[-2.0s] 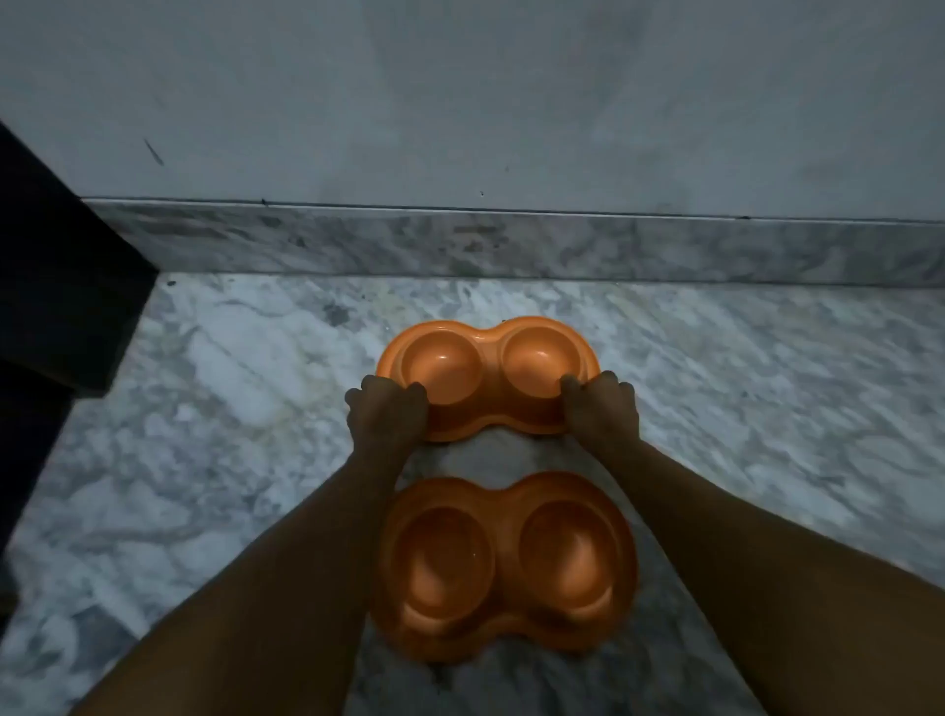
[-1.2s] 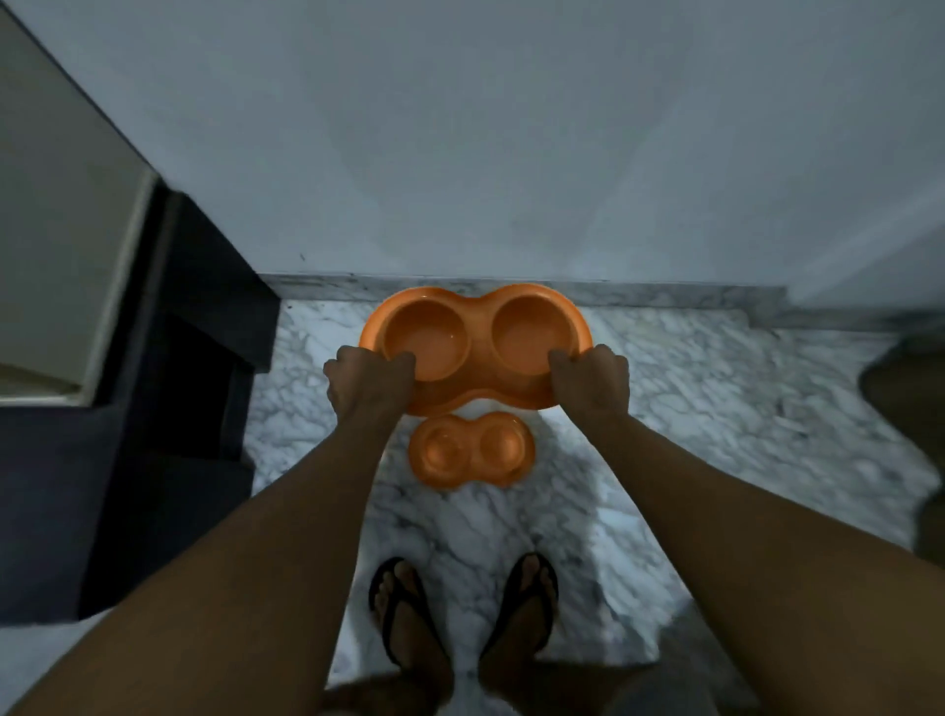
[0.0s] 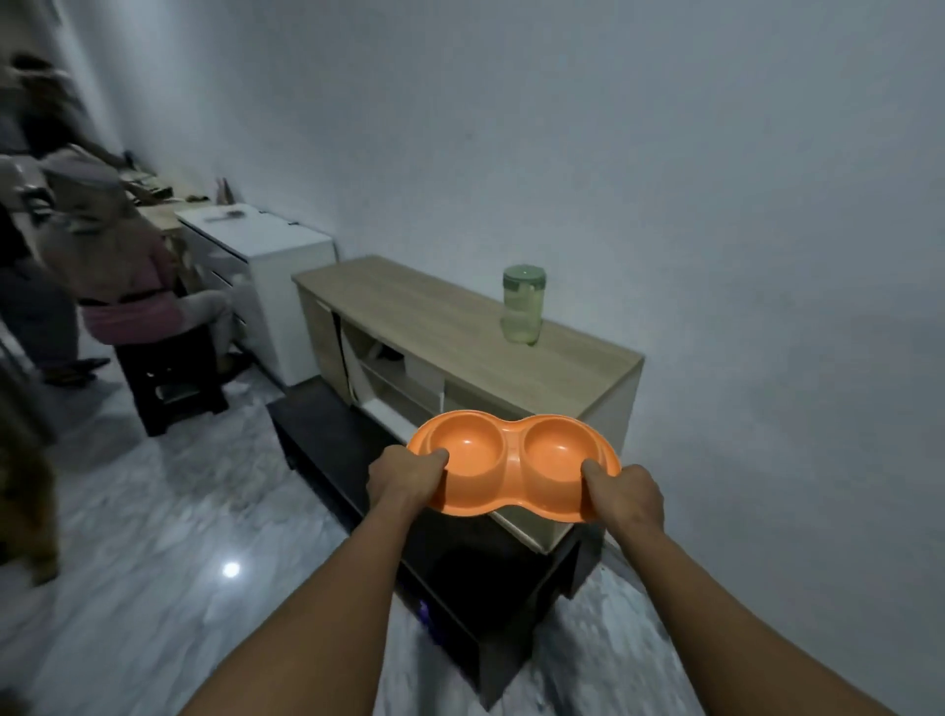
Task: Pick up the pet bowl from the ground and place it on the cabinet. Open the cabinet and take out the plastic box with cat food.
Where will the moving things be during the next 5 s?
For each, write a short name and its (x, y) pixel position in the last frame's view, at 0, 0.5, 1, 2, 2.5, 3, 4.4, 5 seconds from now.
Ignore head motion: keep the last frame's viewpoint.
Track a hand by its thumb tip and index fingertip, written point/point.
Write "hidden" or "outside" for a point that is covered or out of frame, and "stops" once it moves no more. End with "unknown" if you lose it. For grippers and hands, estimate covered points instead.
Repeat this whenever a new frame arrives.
orange double pet bowl: (512, 464) (361, 369) (368, 290) (424, 306) (430, 305) stops
left hand: (440, 448)/(421, 467) (298, 355)/(287, 376) (323, 272)/(314, 284) (398, 280)/(392, 290) (403, 284)/(396, 293) (384, 289)/(377, 297) (312, 299)/(318, 309) (308, 292)/(313, 302)
right hand: (582, 457)/(600, 484) (411, 358)/(425, 377) (399, 281)/(412, 301) (442, 307)/(447, 323) (448, 305)/(450, 322) (433, 314)/(443, 325) (327, 315)/(335, 322) (320, 320)/(328, 324)

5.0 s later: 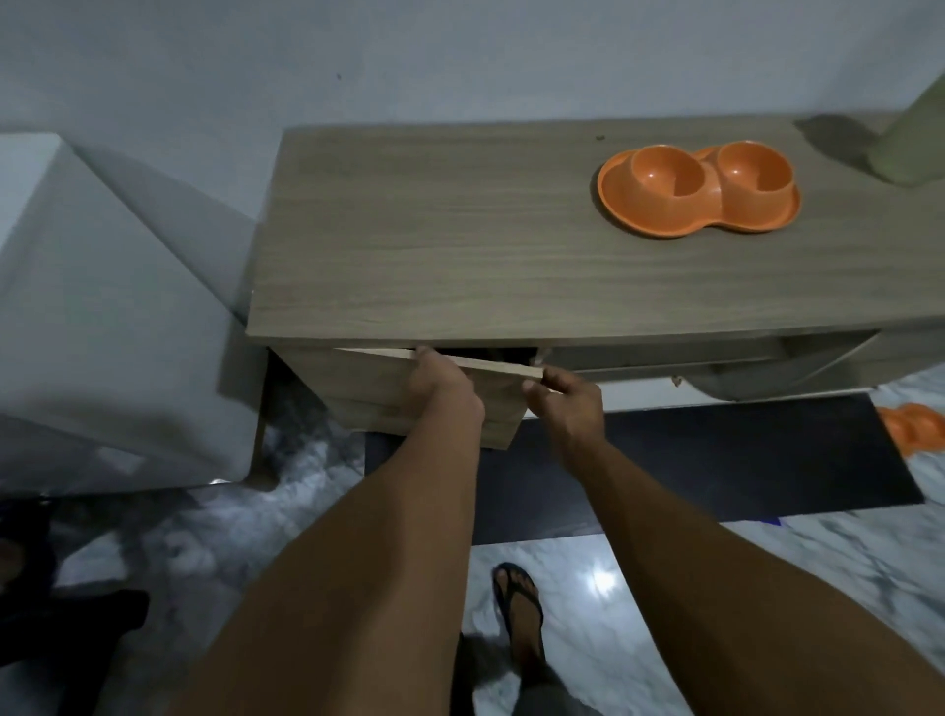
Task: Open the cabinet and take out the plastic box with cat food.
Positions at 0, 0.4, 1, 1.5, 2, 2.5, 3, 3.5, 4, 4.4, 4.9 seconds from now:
wooden cabinet door: (413, 396) (397, 433) (312, 499) (198, 486) (176, 418) stops
clear plastic cat food box: hidden hidden (438, 357) (438, 357) (438, 357) (438, 357) (438, 357) (438, 357) (437, 360) (437, 363) (441, 428)
clear blue-rimmed lid with sticker: hidden hidden (435, 346) (435, 346) (435, 346) (435, 346) (435, 346) (435, 346) (437, 348) (437, 351) (439, 414)
left hand: (433, 351)/(443, 360) (426, 411)/(413, 426) (273, 576)/(269, 544) (105, 561)/(85, 523) (68, 437)/(39, 392) (73, 448)/(46, 399) (295, 454)/(309, 394) (401, 392)/(388, 368) (407, 362)/(395, 360) (410, 370)/(405, 367) (407, 441)/(397, 429)
right hand: (523, 386)/(528, 376) (506, 500)/(502, 478) (343, 529)/(300, 487) (232, 482)/(166, 430) (169, 437)/(141, 374) (179, 449)/(145, 376) (380, 447)/(386, 388) (463, 387)/(474, 372) (473, 366)/(472, 368) (469, 370)/(476, 363) (476, 430)/(483, 417)

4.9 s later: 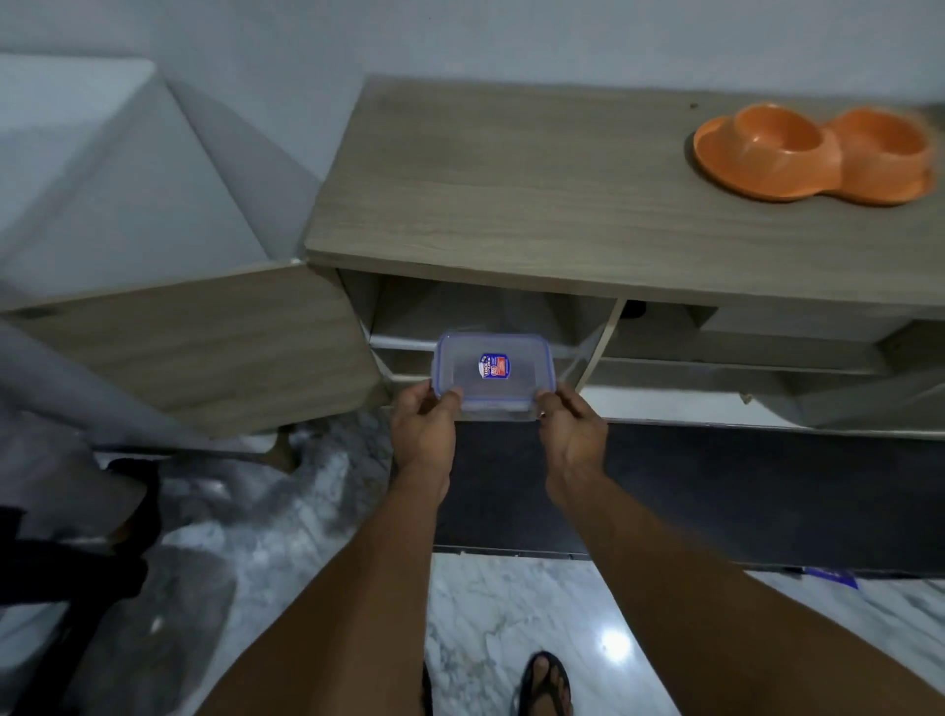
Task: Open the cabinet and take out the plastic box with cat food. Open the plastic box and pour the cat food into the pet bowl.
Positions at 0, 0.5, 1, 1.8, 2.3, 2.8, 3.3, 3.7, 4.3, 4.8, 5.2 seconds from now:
clear plastic cat food box: (493, 384) (521, 342) (616, 155) (615, 122) (610, 129) (609, 127) (614, 121) (612, 121) (605, 109) (604, 123) (608, 108)
clear blue-rimmed lid with sticker: (493, 368) (524, 315) (615, 128) (609, 112) (606, 120) (600, 118) (604, 114) (606, 110) (601, 105) (601, 121) (599, 110)
left hand: (456, 390)/(445, 380) (462, 342)/(444, 337) (549, 150)/(542, 164) (582, 117)/(557, 131) (576, 134)/(544, 146) (562, 147)/(545, 140) (565, 130)/(556, 119) (569, 124)/(556, 120) (575, 123)/(564, 112) (561, 125)/(556, 108) (571, 117)/(554, 115)
right hand: (533, 390)/(540, 380) (592, 359)/(594, 356) (693, 154)/(683, 166) (660, 107)/(661, 124) (637, 115)/(647, 122) (629, 104)/(646, 117) (636, 72)/(657, 151) (624, 92)/(610, 173) (607, 87)/(620, 72) (545, 76)/(558, 115) (600, 89)/(601, 57)

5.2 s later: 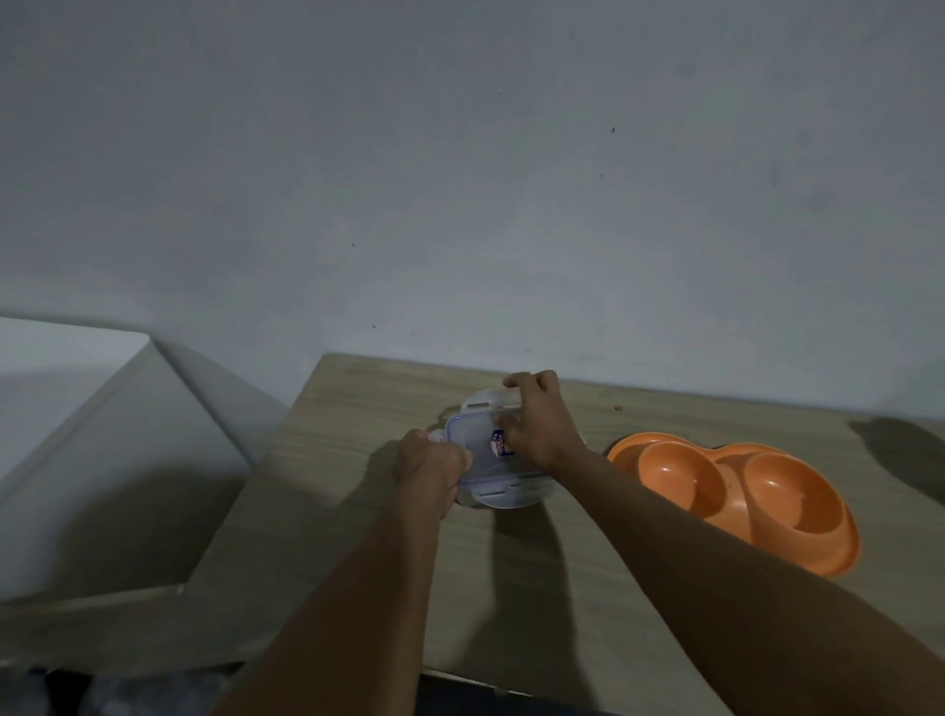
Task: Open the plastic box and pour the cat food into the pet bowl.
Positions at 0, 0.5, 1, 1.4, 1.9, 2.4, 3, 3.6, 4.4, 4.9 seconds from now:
clear plastic cat food box: (499, 459) (510, 472) (510, 472) (510, 472) (510, 472) (510, 472) (505, 455) (604, 413) (801, 434) (788, 444)
clear blue-rimmed lid with sticker: (501, 443) (513, 449) (540, 484) (567, 610) (576, 667) (576, 623) (557, 591) stops
left hand: (469, 454)/(459, 442) (473, 454)/(457, 444) (492, 472)/(462, 457) (496, 566)/(467, 543) (501, 612)/(471, 598) (497, 602)/(459, 594) (453, 459)/(439, 469) (541, 399)/(530, 408) (665, 441)/(661, 449) (659, 527)/(622, 493)
right hand: (502, 424)/(509, 387) (543, 441)/(563, 443) (563, 447)/(583, 453) (581, 526)/(612, 535) (585, 590)/(610, 571) (592, 560)/(600, 558) (556, 452)/(553, 466) (655, 407)/(650, 433) (818, 425)/(817, 434) (788, 437)/(811, 440)

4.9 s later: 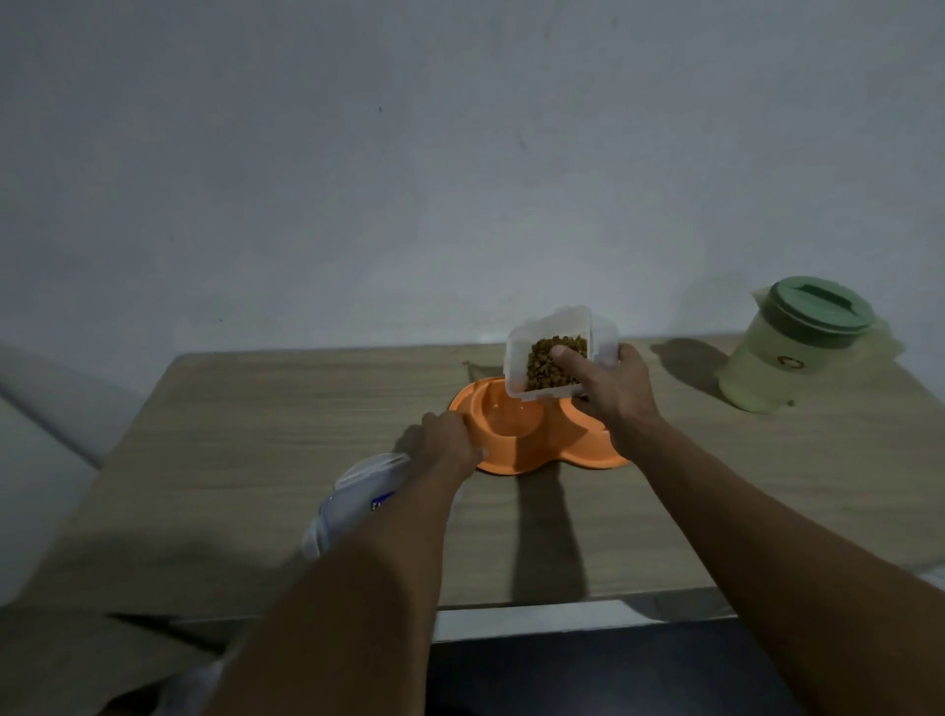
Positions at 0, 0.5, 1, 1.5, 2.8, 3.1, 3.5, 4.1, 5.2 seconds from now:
clear plastic cat food box: (558, 356) (563, 359) (561, 356) (559, 355) (568, 357) (567, 358) (570, 359) (585, 358) (476, 363)
left hand: (488, 449)/(462, 430) (494, 464)/(460, 435) (492, 464)/(460, 435) (493, 463)/(461, 430) (494, 464)/(462, 434) (494, 463)/(462, 433) (493, 464)/(460, 432) (494, 461)/(462, 441) (424, 339)/(427, 350)
right hand: (554, 349)/(583, 352) (550, 353)/(591, 348) (547, 352)/(589, 341) (546, 348)/(588, 341) (551, 349)/(600, 342) (551, 350)/(599, 344) (552, 349)/(601, 345) (586, 343)/(617, 360) (537, 354)/(517, 364)

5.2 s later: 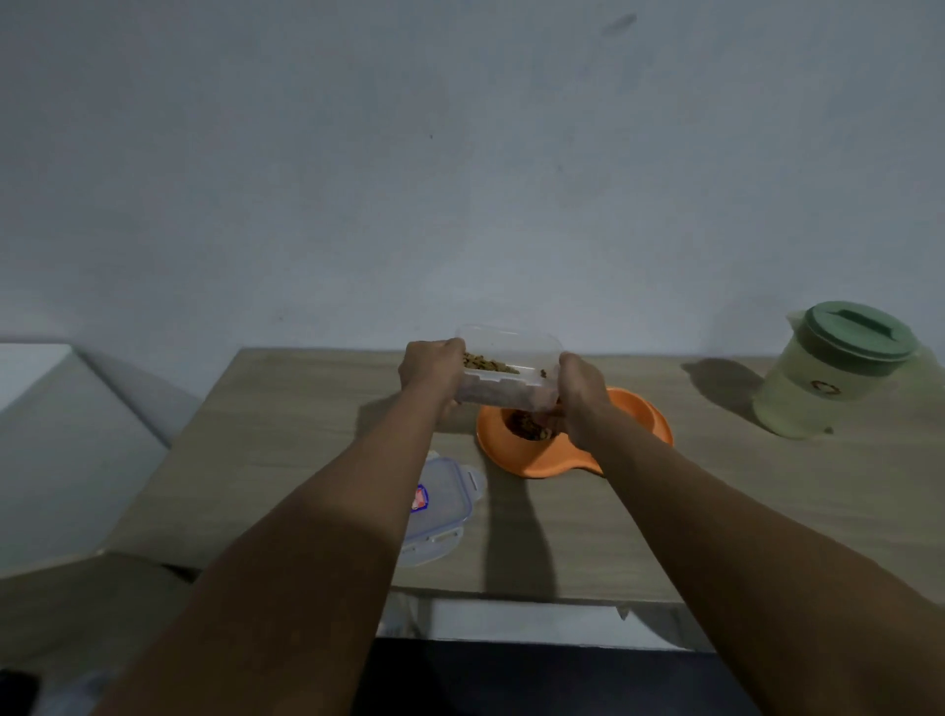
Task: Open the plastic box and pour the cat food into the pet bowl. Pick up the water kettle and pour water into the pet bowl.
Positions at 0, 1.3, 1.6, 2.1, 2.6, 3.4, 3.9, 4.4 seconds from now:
clear plastic cat food box: (506, 369) (404, 406) (380, 404) stops
green lidded water kettle: (830, 369) (830, 369) (830, 369) (830, 369) (830, 372) (801, 396) (742, 401) (738, 429)
left hand: (459, 343)/(461, 354) (330, 382)/(328, 389) (421, 338)/(427, 342) (704, 330)/(716, 348) (852, 312)/(836, 340) (810, 324)/(791, 347) (704, 361)/(733, 362) (686, 392)/(706, 402)
right hand: (564, 364)/(545, 372) (446, 386)/(452, 391) (561, 355)/(562, 372) (915, 367)/(891, 383) outside/(920, 380) (943, 340)/(890, 367) (825, 323)/(828, 366) (785, 343)/(804, 381)

